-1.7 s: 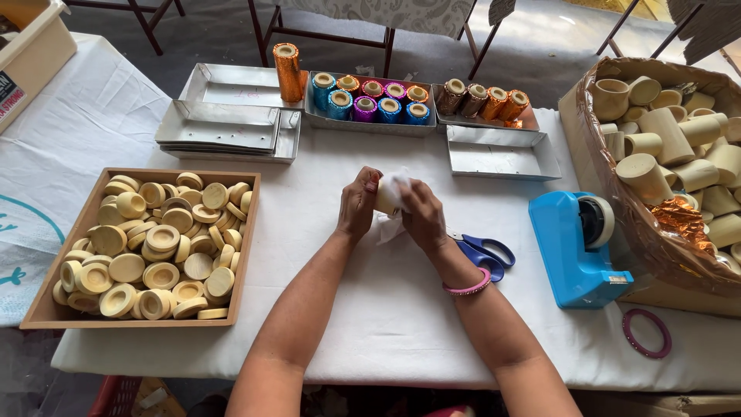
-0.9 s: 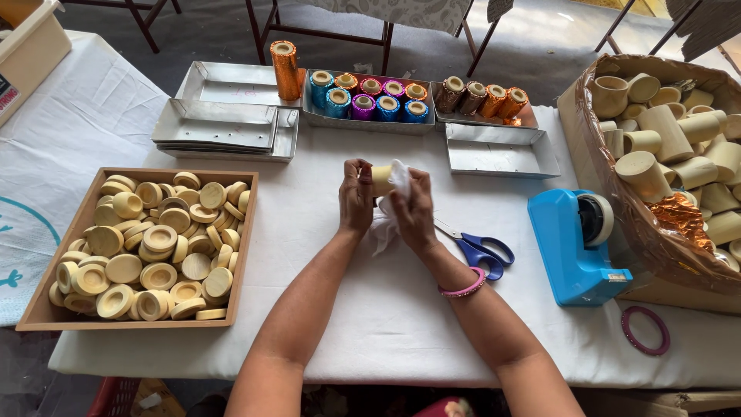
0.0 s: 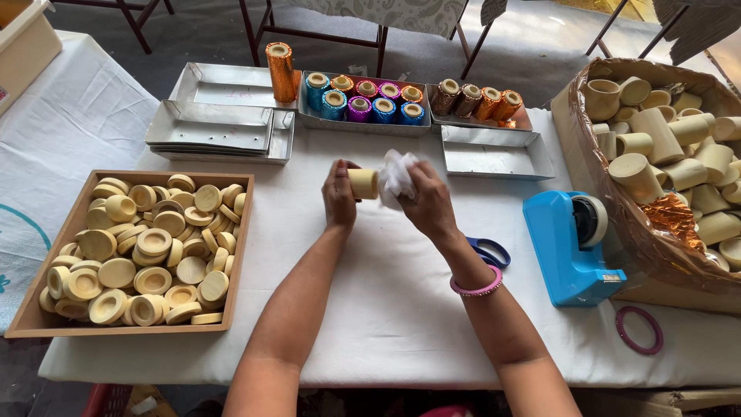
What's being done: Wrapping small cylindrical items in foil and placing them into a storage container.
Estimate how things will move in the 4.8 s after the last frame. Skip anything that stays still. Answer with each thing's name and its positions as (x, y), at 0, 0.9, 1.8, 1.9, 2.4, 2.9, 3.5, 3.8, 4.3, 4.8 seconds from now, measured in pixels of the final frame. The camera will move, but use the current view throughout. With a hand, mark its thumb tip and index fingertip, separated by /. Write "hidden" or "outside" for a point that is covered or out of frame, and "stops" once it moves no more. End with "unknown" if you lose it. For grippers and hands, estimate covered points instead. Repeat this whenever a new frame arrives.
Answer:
small wooden cylindrical cup: (364, 183) (377, 180) (385, 177) (380, 182) (380, 180) (378, 179) (372, 176) (381, 192) (388, 193) (381, 179)
white cloth: (396, 178) (393, 194) (405, 185) (401, 179) (401, 174) (400, 181) (396, 193) (390, 184) (399, 184) (402, 191)
left hand: (338, 164)/(356, 173) (362, 166)/(374, 170) (394, 192)/(375, 164) (394, 196)/(379, 162) (394, 192)/(374, 164) (386, 180)/(378, 163) (364, 163)/(372, 154) (373, 169)/(382, 169) (379, 174)/(389, 176) (379, 174)/(377, 166)
right hand: (393, 204)/(393, 183) (375, 198)/(387, 183) (407, 181)/(402, 170) (396, 188)/(403, 173) (390, 188)/(400, 165) (391, 197)/(397, 171) (381, 203)/(390, 189) (385, 199)/(387, 176) (401, 191)/(402, 173) (403, 183)/(405, 174)

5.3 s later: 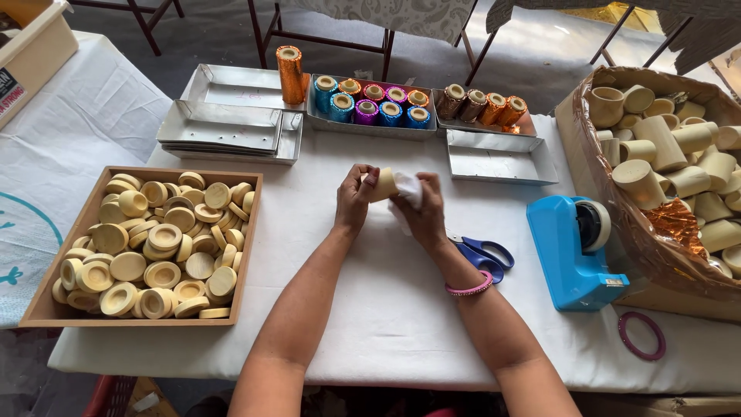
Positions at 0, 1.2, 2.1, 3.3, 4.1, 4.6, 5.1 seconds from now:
white cloth: (406, 192) (395, 190) (396, 179) (403, 192) (406, 197) (388, 203) (398, 190)
left hand: (374, 170)/(376, 173) (392, 190)/(377, 163) (377, 174)/(373, 160) (384, 178)/(386, 165) (385, 176)/(380, 176) (356, 164)/(366, 176) (374, 172)/(378, 180)
right hand: (388, 202)/(395, 188) (392, 204)/(397, 181) (395, 204)/(400, 177) (403, 195)/(400, 185) (403, 192)/(402, 185) (385, 212)/(389, 187) (398, 198)/(397, 182)

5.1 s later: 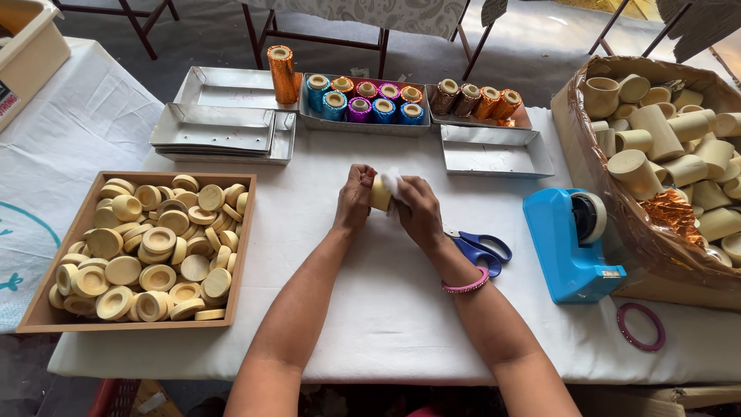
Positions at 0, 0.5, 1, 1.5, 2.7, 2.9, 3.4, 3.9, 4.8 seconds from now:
small wooden cylindrical cup: (380, 192) (377, 182) (370, 184) (383, 177) (371, 179) (384, 184) (372, 182) stops
white cloth: (393, 188) (402, 196) (388, 194) (400, 171) (438, 174) (405, 179) (387, 194) (386, 190) (394, 197)
left hand: (368, 169)/(373, 178) (378, 176)/(373, 172) (357, 164)/(361, 169) (383, 180)/(376, 170) (393, 192)/(369, 163) (404, 195)/(382, 167) (358, 160)/(370, 176) (365, 168)/(369, 184) (361, 169)/(366, 172)
right hand: (393, 196)/(392, 179) (400, 185)/(398, 183) (378, 210)/(384, 193) (396, 188)/(406, 161) (445, 181)/(449, 174) (401, 183)/(403, 167) (385, 202)/(386, 187) (389, 206)/(392, 178) (378, 207)/(386, 192)

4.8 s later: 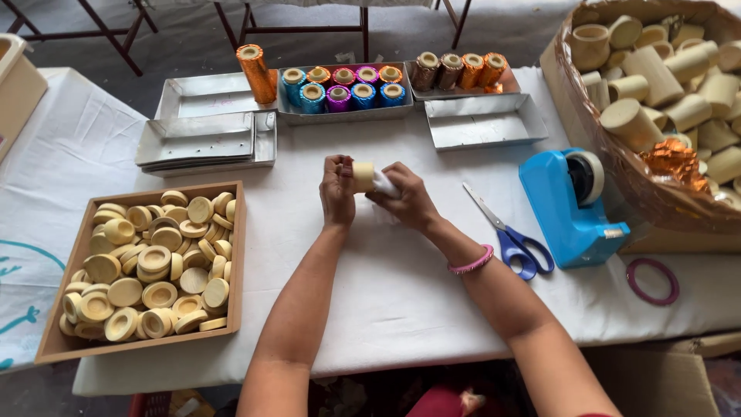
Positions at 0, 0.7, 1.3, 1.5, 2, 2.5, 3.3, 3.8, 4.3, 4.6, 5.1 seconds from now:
small wooden cylindrical cup: (362, 177) (372, 186) (368, 181) (365, 179) (368, 177) (381, 171) (377, 176) (374, 169) (364, 177) (361, 168) (365, 180)
white cloth: (384, 184) (383, 182) (390, 207) (382, 201) (392, 198) (395, 182) (386, 171) (405, 174) (386, 165) (387, 181) (389, 168)
left hand: (346, 160)/(353, 162) (358, 166)/(366, 174) (357, 166)/(360, 168) (350, 164)/(356, 169) (362, 165)/(366, 166) (387, 186)/(374, 171) (384, 186)/(372, 160) (392, 183)/(366, 156) (354, 159)/(362, 168) (355, 164)/(352, 157) (354, 159)/(360, 170)
right hand: (370, 197)/(376, 181) (382, 188)/(380, 175) (383, 182)/(381, 181) (374, 187)/(378, 179) (376, 192)/(385, 184) (395, 169)/(390, 165) (380, 188)/(377, 177) (407, 166)/(408, 158) (386, 181)/(382, 168) (389, 181)/(387, 170) (386, 183)/(381, 167)

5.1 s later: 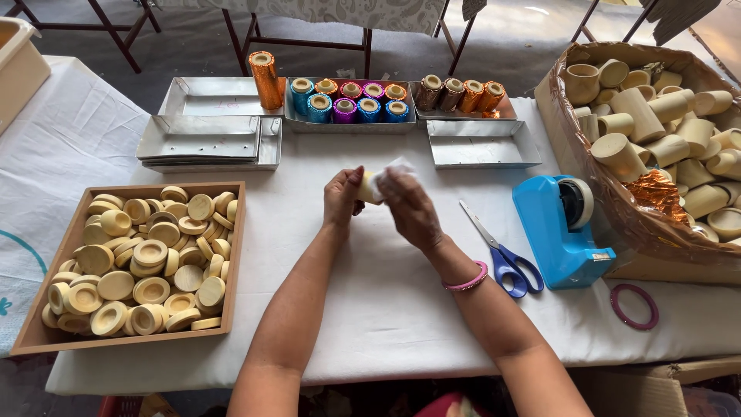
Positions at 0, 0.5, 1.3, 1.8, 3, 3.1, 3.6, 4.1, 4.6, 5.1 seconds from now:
small wooden cylindrical cup: (367, 188) (367, 186) (361, 188) (360, 187) (365, 198) (372, 197) (379, 198) (376, 183) (378, 188) (381, 181)
white cloth: (393, 177) (388, 209) (379, 185) (374, 193) (387, 176) (390, 215) (388, 184) (385, 187) (391, 206) (395, 195)
left hand: (358, 167)/(362, 178) (363, 172)/(362, 172) (347, 168)/(351, 180) (340, 172)/(352, 181) (349, 171)/(363, 186) (354, 171)/(362, 182) (370, 180)/(376, 181) (386, 199)/(376, 160) (385, 196)/(375, 168) (388, 188)/(372, 183)
right hand: (389, 191)/(385, 176) (383, 192)/(383, 182) (384, 204)/(373, 194) (366, 216)/(358, 206) (384, 196)/(373, 180) (384, 198)/(377, 181) (390, 193)/(386, 182) (388, 192)/(389, 179) (379, 201)/(385, 192) (406, 177)/(395, 170)

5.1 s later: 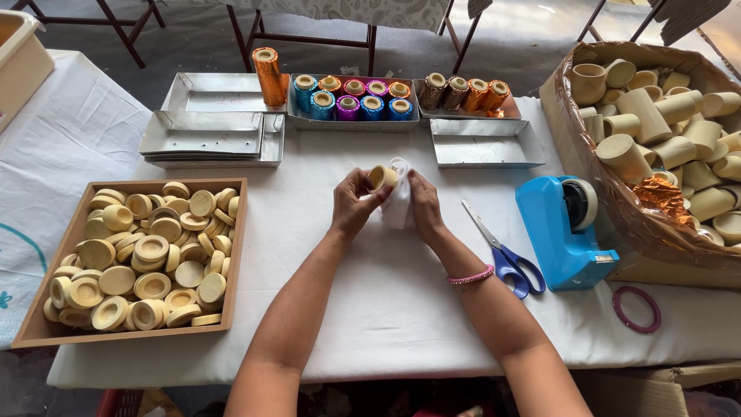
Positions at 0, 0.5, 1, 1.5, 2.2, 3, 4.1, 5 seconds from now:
small wooden cylindrical cup: (383, 180) (376, 194) (382, 185) (377, 188) (361, 177) (380, 186) stops
white cloth: (397, 193) (382, 187) (388, 191) (391, 193) (376, 192) (455, 186) (466, 187) (466, 187)
left hand: (390, 187)/(374, 182) (390, 201)/(380, 172) (389, 196)/(380, 170) (394, 200)/(375, 164) (366, 172)/(361, 164) (396, 194)/(373, 172) (384, 207)/(373, 180) (386, 199)/(373, 180)
right hand: (408, 176)/(398, 169) (387, 196)/(383, 182) (394, 198)/(388, 184) (392, 196)/(388, 201) (377, 197)/(381, 178) (450, 207)/(467, 168) outside outside

